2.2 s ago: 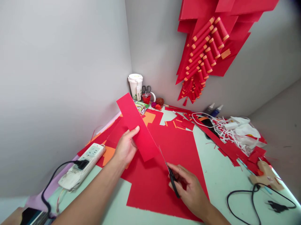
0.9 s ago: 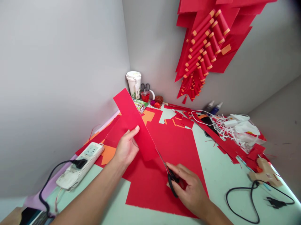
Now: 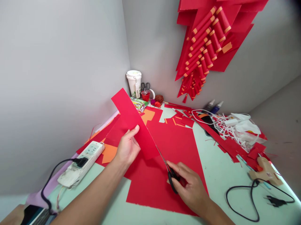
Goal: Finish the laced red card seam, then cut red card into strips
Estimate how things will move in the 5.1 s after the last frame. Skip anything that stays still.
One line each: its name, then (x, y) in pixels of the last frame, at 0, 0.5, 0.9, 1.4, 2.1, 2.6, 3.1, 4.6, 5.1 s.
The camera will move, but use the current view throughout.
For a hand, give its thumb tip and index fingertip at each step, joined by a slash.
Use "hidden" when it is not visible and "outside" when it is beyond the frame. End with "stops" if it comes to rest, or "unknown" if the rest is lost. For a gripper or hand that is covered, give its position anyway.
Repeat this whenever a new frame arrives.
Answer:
red card strip: (135, 124) (136, 124) (138, 125) (138, 126) (139, 128) (142, 130) (142, 130) (147, 133) (148, 133)
left hand: (141, 126)/(142, 121) (141, 127)/(141, 121) (143, 127)/(143, 120) (143, 128)/(144, 121) (144, 129)/(144, 122) (147, 131)/(148, 125) (147, 131)/(149, 125) (152, 134)/(153, 128) (152, 135)/(154, 129)

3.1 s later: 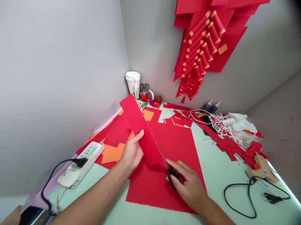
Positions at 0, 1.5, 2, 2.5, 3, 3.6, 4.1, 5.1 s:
red card strip: (141, 130) (146, 133) (146, 133) (146, 133) (153, 141) (150, 140) stops
black-handled scissors: (168, 167) (170, 166) (169, 166) (170, 165) (174, 160) (173, 168) (173, 164) (174, 166)
left hand: (145, 131)/(148, 125) (150, 134)/(152, 128) (151, 135)/(153, 129) (150, 134)/(152, 129) (157, 140)/(158, 134) (157, 140)/(157, 133) (159, 142)/(159, 131) (160, 142)/(159, 133)
right hand: (172, 175)/(165, 160) (173, 174)/(166, 159) (173, 174)/(166, 159) (174, 173)/(167, 158) (173, 169)/(168, 155) (174, 172)/(168, 156) stops

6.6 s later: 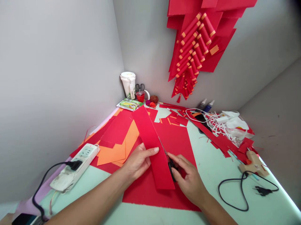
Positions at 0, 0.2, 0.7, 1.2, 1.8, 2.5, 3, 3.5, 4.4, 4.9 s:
red card strip: (153, 145) (153, 145) (153, 145) (154, 146) (125, 130) (158, 160) (159, 162) (142, 134) (129, 127) (129, 128)
black-handled scissors: (170, 162) (169, 161) (170, 162) (169, 160) (176, 154) (174, 154) (174, 155) (169, 160) (165, 166) (165, 166)
left hand: (161, 148)/(162, 140) (160, 149)/(162, 141) (161, 149)/(162, 141) (161, 150)/(162, 142) (148, 141)/(145, 140) (156, 146)/(151, 137) (162, 149)/(160, 150) (141, 131)/(140, 127) (129, 127)/(128, 122) (129, 127)/(129, 122)
right hand: (173, 169)/(167, 154) (173, 168)/(167, 154) (173, 168)/(167, 153) (173, 166)/(167, 153) (177, 159)/(174, 148) (177, 159)/(171, 149) (175, 160)/(170, 150) (171, 168)/(166, 153) (170, 173)/(162, 160) (170, 173)/(162, 160)

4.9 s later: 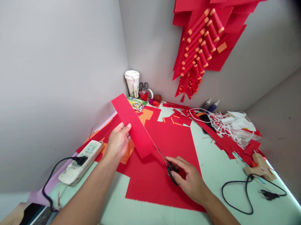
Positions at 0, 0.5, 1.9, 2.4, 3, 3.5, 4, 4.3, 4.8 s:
left hand: (133, 125)/(133, 120) (133, 125)/(133, 120) (133, 125)/(131, 120) (138, 126)/(132, 118) (138, 126)/(133, 119) (139, 128)/(132, 120) stops

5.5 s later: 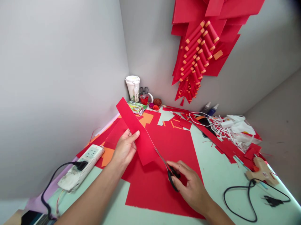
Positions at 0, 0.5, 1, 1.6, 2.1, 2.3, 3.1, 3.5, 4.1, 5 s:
red card strip: (137, 131) (136, 131) (137, 131) (139, 132) (139, 132) (139, 132) (139, 132) (140, 132) (142, 134) (143, 134)
left hand: (142, 132)/(137, 124) (142, 132)/(138, 124) (142, 132)/(139, 124) (143, 132)/(140, 124) (145, 133)/(141, 125) (144, 133)/(141, 125) (144, 133)/(141, 125) (145, 133)/(141, 126) (147, 135)/(143, 127) (147, 135)/(144, 127)

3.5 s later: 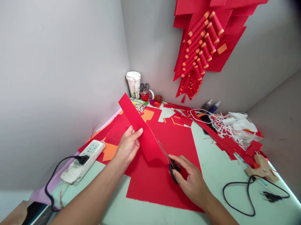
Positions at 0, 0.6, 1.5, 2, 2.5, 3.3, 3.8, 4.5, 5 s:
red card strip: (140, 128) (142, 130) (143, 130) (145, 131) (144, 131) (145, 132) (145, 133) (145, 133) (147, 134)
left hand: (145, 129)/(141, 122) (148, 131)/(143, 123) (148, 131)/(144, 123) (150, 132)/(147, 124) (150, 132)/(147, 123) (150, 133)/(148, 125) stops

